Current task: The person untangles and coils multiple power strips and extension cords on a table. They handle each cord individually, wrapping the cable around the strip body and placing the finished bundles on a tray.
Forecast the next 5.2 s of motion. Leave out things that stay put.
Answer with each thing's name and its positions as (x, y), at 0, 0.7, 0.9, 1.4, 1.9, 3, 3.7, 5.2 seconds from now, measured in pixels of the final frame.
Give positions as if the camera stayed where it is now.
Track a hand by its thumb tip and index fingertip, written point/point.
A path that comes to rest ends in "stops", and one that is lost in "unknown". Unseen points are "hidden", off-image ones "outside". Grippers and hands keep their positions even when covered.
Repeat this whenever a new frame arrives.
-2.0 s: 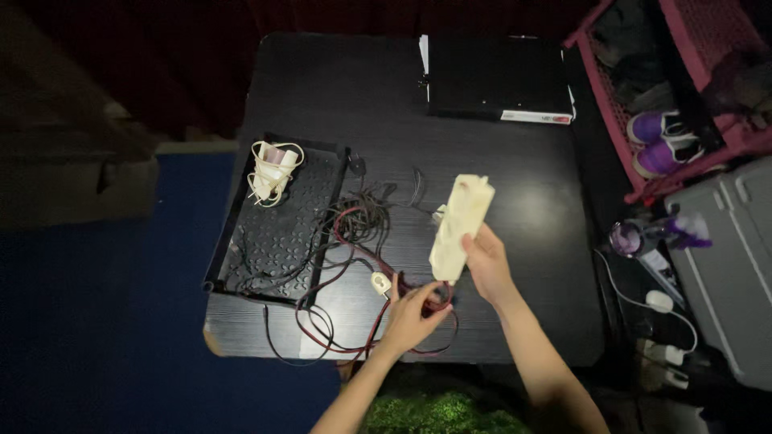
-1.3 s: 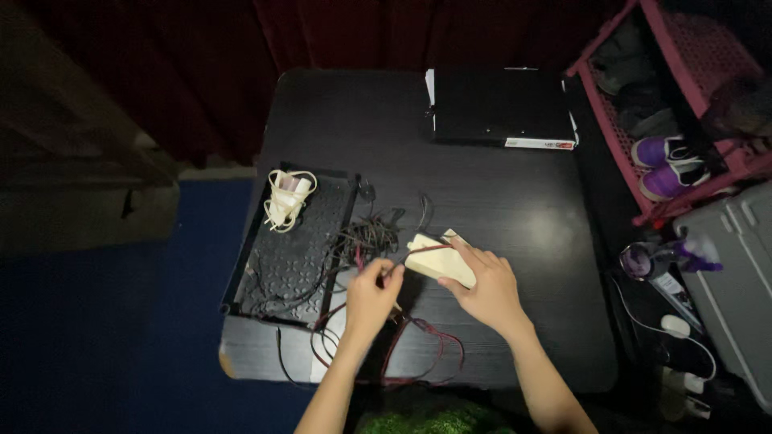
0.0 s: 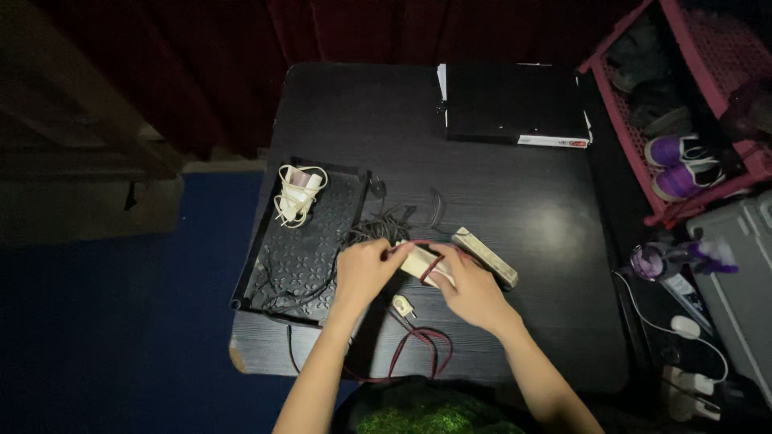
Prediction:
cream power strip with red cord: (428, 266) (472, 229) (419, 329) (428, 254) (427, 238) (440, 240) (455, 291) (431, 287)
left hand: (408, 248)/(386, 256) (427, 288)/(432, 309) (410, 255)/(405, 259) (388, 232)/(382, 226) (354, 236)/(350, 230) (390, 235)/(387, 227) (415, 253)/(413, 255) (406, 225)/(399, 219)
right hand: (434, 277)/(432, 246) (490, 214)/(454, 210) (433, 318)/(408, 304) (417, 270)/(420, 241) (427, 254)/(431, 222) (446, 244)/(445, 223) (460, 246)/(441, 275) (432, 285)/(427, 272)

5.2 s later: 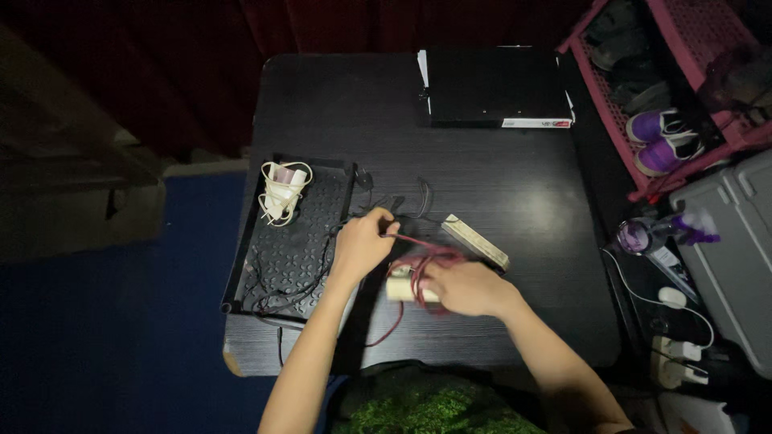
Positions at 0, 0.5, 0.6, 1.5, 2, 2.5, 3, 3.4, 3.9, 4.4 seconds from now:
cream power strip with red cord: (425, 286) (476, 203) (480, 198) (437, 239) (467, 214) (440, 300) (458, 207) (417, 262) (315, 281) (271, 202)
left hand: (395, 226)/(388, 220) (429, 263)/(424, 262) (434, 271)/(432, 271) (380, 245)/(378, 240) (433, 270)/(427, 267) (400, 236)/(396, 226) (419, 257)/(424, 257) (408, 299)/(402, 269) (326, 296)/(306, 272) (287, 216)/(261, 199)
right hand: (426, 284)/(420, 271) (500, 195)/(464, 188) (500, 195)/(467, 187) (450, 240)/(440, 233) (485, 204)/(451, 190) (438, 301)/(437, 296) (481, 203)/(473, 176) (425, 247)/(398, 254) (346, 278)/(337, 269) (291, 232)/(289, 203)

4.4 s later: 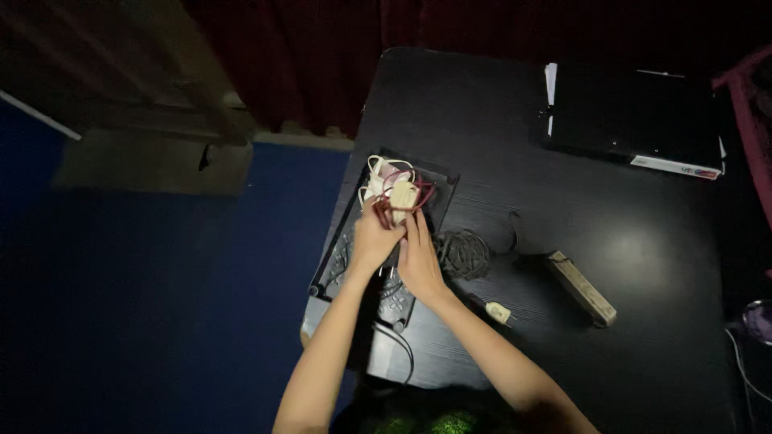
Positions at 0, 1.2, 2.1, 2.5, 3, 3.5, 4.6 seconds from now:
cream power strip with red cord: (399, 207) (422, 191) (433, 204) stops
worn beige power strip: (581, 287) (581, 287) (583, 284) (584, 275) (621, 289) (593, 284) (628, 278)
tangled dark gray cord: (464, 254) (464, 254) (508, 274) (519, 283) (533, 290) hidden (499, 271)
left hand: (404, 222)/(378, 196) (433, 226)/(420, 189) (497, 297)/(484, 265) (517, 306)/(504, 272) (549, 276)/(552, 253) (548, 280)/(554, 249) (498, 290)/(495, 243)
right hand: (403, 239)/(410, 208) (487, 283)/(500, 268) (583, 293)/(606, 268) (574, 276)/(593, 251) (639, 294)/(607, 261) (574, 290)/(587, 249) (604, 272)/(635, 249)

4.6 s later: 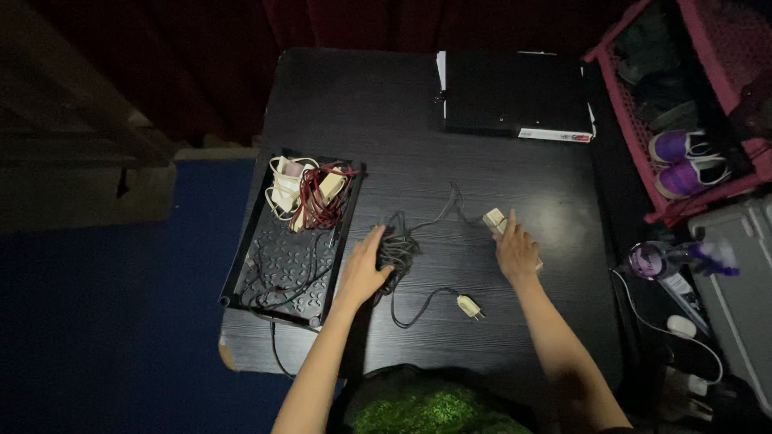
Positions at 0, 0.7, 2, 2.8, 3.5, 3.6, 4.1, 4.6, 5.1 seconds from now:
tangled dark gray cord: (396, 251) (393, 258) (403, 245) (392, 267) (398, 264) (399, 257) (369, 232) (358, 224) (384, 251)
left hand: (392, 269)/(381, 225) (391, 276)/(371, 243) (385, 225)/(384, 227) (373, 258)/(377, 231) (370, 282)/(380, 252) (349, 278)/(374, 242) (363, 234)/(357, 215) (345, 222)/(354, 213) (382, 258)/(360, 238)
right hand: (494, 236)/(515, 211) (421, 314)/(427, 311) (408, 354)/(412, 354) (438, 276)/(442, 251) (427, 333)/(420, 334) (432, 359)/(422, 359) (443, 310)/(449, 275) (381, 342)/(387, 336) (411, 279)/(416, 253)

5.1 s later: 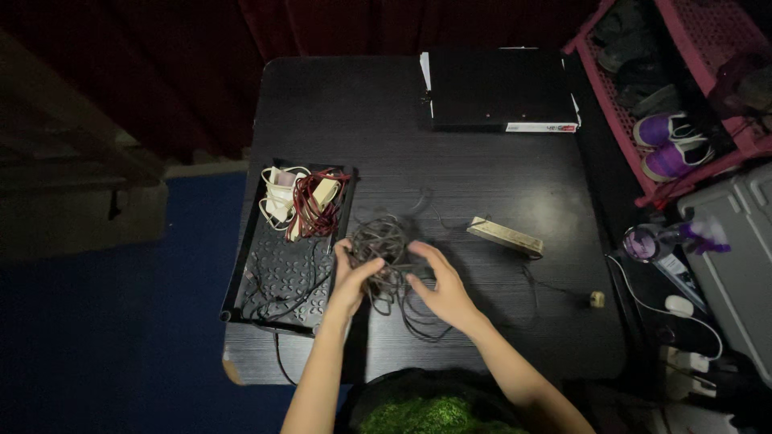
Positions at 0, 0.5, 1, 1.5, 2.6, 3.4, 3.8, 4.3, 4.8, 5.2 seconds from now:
tangled dark gray cord: (381, 253) (366, 233) (366, 260) (355, 241) (395, 256) (373, 253) (370, 243) (370, 235) (337, 232) (373, 242)
left hand: (379, 260)/(357, 242) (352, 232)/(345, 234) (340, 272)/(348, 251) (336, 275)/(350, 220) (373, 274)/(367, 241) (368, 253)/(356, 240) (371, 248)/(360, 237) (372, 235)/(350, 225) (325, 228)/(333, 221) (371, 246)/(355, 233)
right hand: (410, 279)/(414, 252) (403, 321)/(401, 315) (463, 258)/(465, 257) (431, 329)/(414, 325) (437, 258)/(434, 248) (420, 303)/(411, 258) (406, 298)/(405, 267) (410, 309)/(412, 310) (467, 271)/(466, 272) (456, 261)/(450, 253)

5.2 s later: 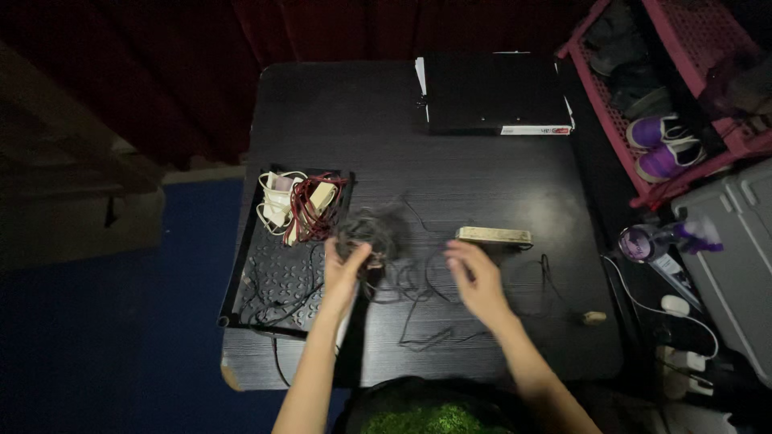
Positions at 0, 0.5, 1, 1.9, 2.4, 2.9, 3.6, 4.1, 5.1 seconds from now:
tangled dark gray cord: (369, 244) (370, 240) (363, 241) (408, 268) (441, 239) (417, 244) (346, 240) (315, 237) (331, 232)
left hand: (367, 247)/(352, 234) (371, 246)/(364, 230) (375, 250)/(354, 244) (379, 277)/(395, 251) (373, 278)/(370, 257) (348, 248)/(352, 232) (352, 236)/(352, 232) (321, 235)/(320, 246) (316, 249)/(335, 230)
right hand: (452, 260)/(446, 253) (425, 289)/(422, 278) (433, 314)/(415, 277) (410, 296)/(430, 244) (457, 232)/(430, 222) (417, 263)/(413, 249) (406, 333)/(415, 321) (523, 240)/(508, 234) (441, 265)/(437, 259)

